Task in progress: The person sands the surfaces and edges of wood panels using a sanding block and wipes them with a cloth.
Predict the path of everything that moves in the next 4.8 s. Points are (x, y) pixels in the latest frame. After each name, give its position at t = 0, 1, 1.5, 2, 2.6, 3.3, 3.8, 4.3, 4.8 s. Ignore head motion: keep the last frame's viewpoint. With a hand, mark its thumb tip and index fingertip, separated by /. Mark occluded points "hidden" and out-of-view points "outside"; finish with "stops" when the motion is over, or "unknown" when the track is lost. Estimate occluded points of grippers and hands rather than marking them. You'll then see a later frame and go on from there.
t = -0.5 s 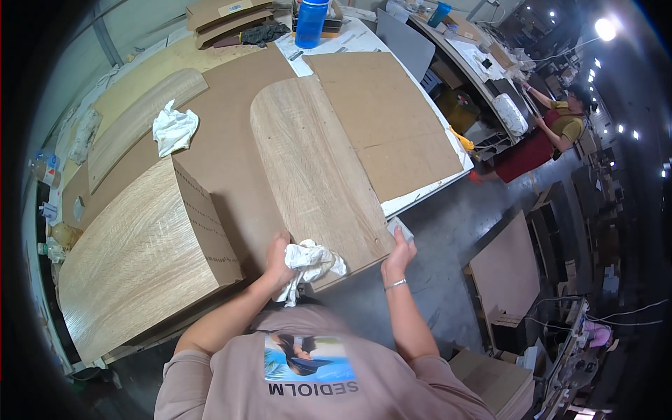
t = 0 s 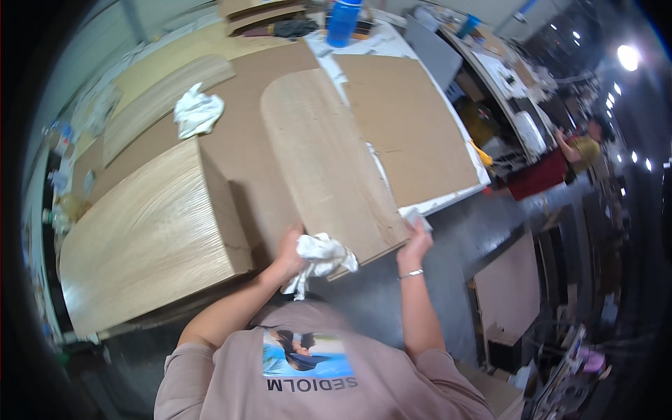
rounded wood panel: (331, 171) (118, 256) stops
stained white cloth: (320, 258) (90, 282) (94, 303) (101, 308) (101, 288) stops
gray sanding block: (417, 220) (127, 180) (75, 321) (58, 257) (55, 241) (66, 278) (73, 282) (74, 288) (60, 280)
left hand: (319, 240)/(310, 238) (78, 304)/(69, 290) (77, 319)/(73, 312) (85, 326)/(81, 319) (85, 303)/(77, 294) (68, 280)/(64, 277) (75, 284)/(71, 281) (74, 288)/(70, 286) (63, 285)/(55, 281)
right hand: (420, 217)/(418, 214) (121, 191)/(130, 165) (77, 322)/(71, 314) (64, 270)/(64, 264) (55, 246)/(57, 242) (70, 271)/(69, 260) (71, 272)/(73, 266) (71, 271)/(73, 265) (63, 282)/(55, 274)

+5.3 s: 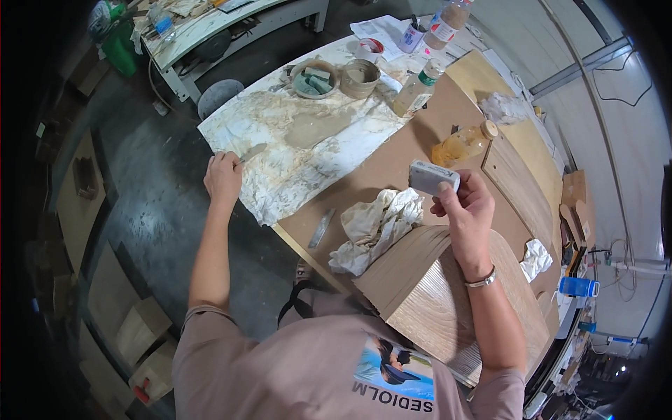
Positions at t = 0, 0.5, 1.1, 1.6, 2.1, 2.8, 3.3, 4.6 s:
gray sanding block: (434, 178) (415, 187) (442, 195) (437, 198) (435, 199) stops
putty-coated metal scraper: (251, 153) (229, 146) (295, 101) (348, 74) (358, 72) (353, 79) (355, 74) (343, 72)
left hand: (239, 166)/(235, 161) (223, 135)/(225, 134) (345, 59)/(349, 58) (355, 70)/(356, 69) (355, 69)/(355, 68) (349, 74)/(350, 73) (346, 64)/(344, 66) (331, 61)/(330, 63)
right hand: (440, 185)/(442, 180) (425, 192)/(430, 186) (446, 207)/(456, 195) (443, 214)/(452, 199) (442, 214)/(450, 200) stops

